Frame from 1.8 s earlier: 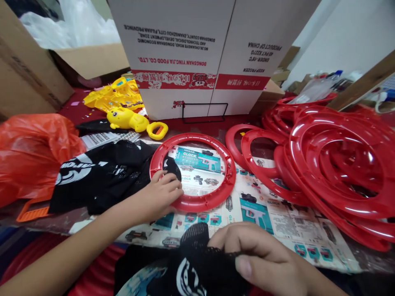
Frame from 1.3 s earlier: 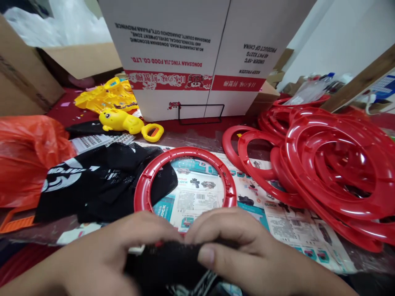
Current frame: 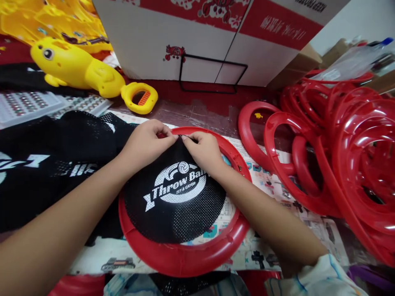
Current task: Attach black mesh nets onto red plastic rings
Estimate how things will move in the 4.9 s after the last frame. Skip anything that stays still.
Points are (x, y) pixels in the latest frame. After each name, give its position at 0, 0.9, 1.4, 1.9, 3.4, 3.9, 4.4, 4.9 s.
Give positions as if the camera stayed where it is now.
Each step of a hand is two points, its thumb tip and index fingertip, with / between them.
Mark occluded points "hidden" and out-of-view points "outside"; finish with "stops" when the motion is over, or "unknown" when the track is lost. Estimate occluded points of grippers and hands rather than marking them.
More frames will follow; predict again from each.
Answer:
red plastic ring: (185, 201) (184, 208) (183, 223) (183, 221) (184, 224) stops
black mesh net with white logo: (176, 189) (176, 190) (177, 197) stops
left hand: (176, 136)/(171, 140) (175, 138)/(169, 142) (180, 152)/(183, 150) (185, 158)/(195, 155) (185, 160)/(194, 151) (185, 162)/(193, 153) (189, 169)/(195, 152) (191, 172)/(200, 155)
right hand: (182, 136)/(184, 146) (180, 138)/(189, 150) (196, 156)/(198, 165) (202, 151)/(203, 161) (202, 147)/(204, 156) (203, 148)/(206, 154) (210, 156)/(210, 166) (212, 154)/(212, 163)

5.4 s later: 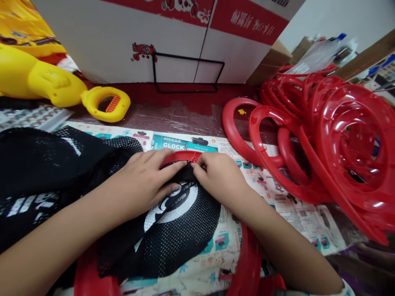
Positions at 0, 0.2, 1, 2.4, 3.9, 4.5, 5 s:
red plastic ring: (168, 247) (166, 253) (168, 254) (188, 247) (161, 256) (162, 258) (165, 257)
black mesh net with white logo: (164, 215) (164, 218) (166, 218) (171, 214) (166, 226) stops
left hand: (175, 180)/(184, 163) (176, 184)/(179, 166) (184, 190)/(190, 165) (112, 126)/(162, 115) (172, 171)/(174, 167) (176, 165)/(169, 172) (175, 163)/(170, 171)
right hand: (197, 163)/(198, 170) (198, 169)/(198, 175) (202, 162)/(202, 167) (208, 175)/(207, 178) (202, 174)/(203, 184) (202, 172)/(202, 180) (202, 173)/(196, 167)

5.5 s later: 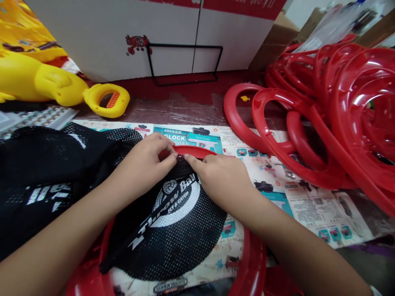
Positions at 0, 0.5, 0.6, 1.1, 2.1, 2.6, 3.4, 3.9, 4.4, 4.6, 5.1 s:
red plastic ring: (169, 245) (170, 239) (171, 238) (171, 237) (170, 237) (170, 235) (170, 242) (172, 248) (186, 242) (185, 252) (187, 253)
black mesh net with white logo: (171, 214) (171, 215) (171, 215) (172, 215) (172, 215) (173, 215) (172, 217) (172, 215) (174, 213) (171, 219) (174, 223)
left hand: (176, 152)/(174, 158) (180, 170)/(195, 161) (180, 171)/(196, 161) (180, 170)/(192, 158) (181, 171)/(191, 159) (181, 171)/(190, 159) (181, 172)/(190, 159) (177, 163)/(185, 153) (171, 172)/(163, 145) (173, 186)/(163, 153) (203, 166)/(200, 169)
right hand: (202, 166)/(189, 159) (209, 161)/(209, 170) (209, 161)/(209, 169) (211, 160)/(199, 156) (216, 161)/(216, 171) (216, 158)/(215, 167) (215, 159)/(215, 166) (213, 169)/(216, 171) (210, 163)/(211, 160) (206, 172)/(207, 168) (207, 165)/(206, 171)

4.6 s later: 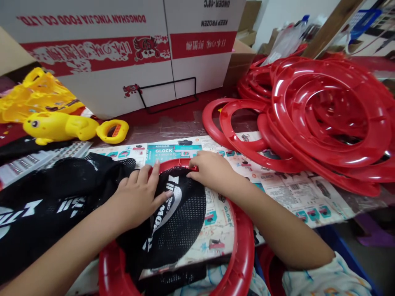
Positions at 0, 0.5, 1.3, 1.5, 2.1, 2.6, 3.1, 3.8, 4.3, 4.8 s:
red plastic ring: (177, 240) (174, 236) (171, 235) (171, 236) (167, 237) (171, 236) (168, 233) (169, 233) (167, 230) (168, 227)
left hand: (165, 188)/(156, 162) (183, 166)/(184, 170) (180, 164)/(179, 167) (180, 165)/(179, 167) (175, 164)/(175, 160) (176, 161)/(180, 160) (182, 163)/(180, 169) (180, 162)/(179, 167) (181, 166)/(188, 165) (181, 170)/(193, 165)
right hand: (189, 172)/(191, 169) (188, 166)/(190, 171) (191, 165)/(193, 170) (192, 166)/(193, 171) (190, 179)/(199, 184) (191, 171)/(189, 175) (195, 164)/(190, 165) (196, 168)/(188, 169) (202, 164)/(195, 162) (203, 163)/(195, 161)

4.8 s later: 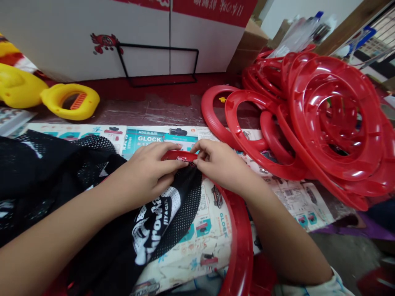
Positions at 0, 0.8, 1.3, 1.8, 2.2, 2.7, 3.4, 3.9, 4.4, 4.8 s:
red plastic ring: (151, 243) (145, 246) (155, 250) (152, 245) (151, 243) (153, 243) (143, 247) (145, 244) (143, 246) (146, 244)
black mesh net with white logo: (148, 224) (142, 228) (140, 231) (144, 226) (145, 226) (147, 225) (140, 230) stops
left hand: (173, 168)/(187, 162) (167, 161)/(174, 149) (160, 167)/(171, 151) (168, 164)/(172, 159) (169, 165)/(182, 161) (167, 166)/(184, 159) (157, 169)/(180, 158) (161, 168)/(185, 160) (161, 169)/(184, 160) (159, 171)/(186, 162)
right hand: (201, 160)/(192, 158) (192, 170)/(199, 175) (184, 173)/(183, 174) (198, 163)/(178, 164) (199, 163)/(182, 166) (198, 163)/(185, 165) (200, 162)/(191, 162) (202, 160)/(192, 158) (201, 163)/(192, 161) (200, 165)/(193, 167)

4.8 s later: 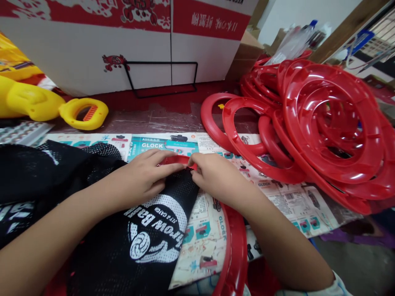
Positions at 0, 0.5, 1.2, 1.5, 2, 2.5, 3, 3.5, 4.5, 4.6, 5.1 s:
red plastic ring: (147, 245) (146, 246) (168, 249) (169, 247) (166, 244) (161, 244) (158, 247) (161, 248) (163, 247) stops
black mesh net with white logo: (144, 232) (143, 229) (154, 238) (156, 238) (156, 235) (156, 236) (151, 237) (155, 241) (154, 240) (154, 241) (158, 241)
left hand: (160, 175)/(185, 166) (167, 166)/(180, 157) (155, 171)/(161, 162) (172, 170)/(180, 161) (173, 173)/(183, 164) (173, 174)/(182, 163) (166, 168)/(173, 164) (164, 170)/(168, 161) (165, 167)/(174, 160) stops
right hand: (198, 169)/(192, 172) (197, 179)/(194, 169) (195, 175)/(191, 175) (186, 167)/(181, 156) (192, 158)/(183, 149) (192, 157)/(184, 149) (186, 180)/(189, 176) (180, 177)/(181, 184) (184, 181)/(183, 186) (179, 185)/(180, 187) (174, 188)/(186, 183)

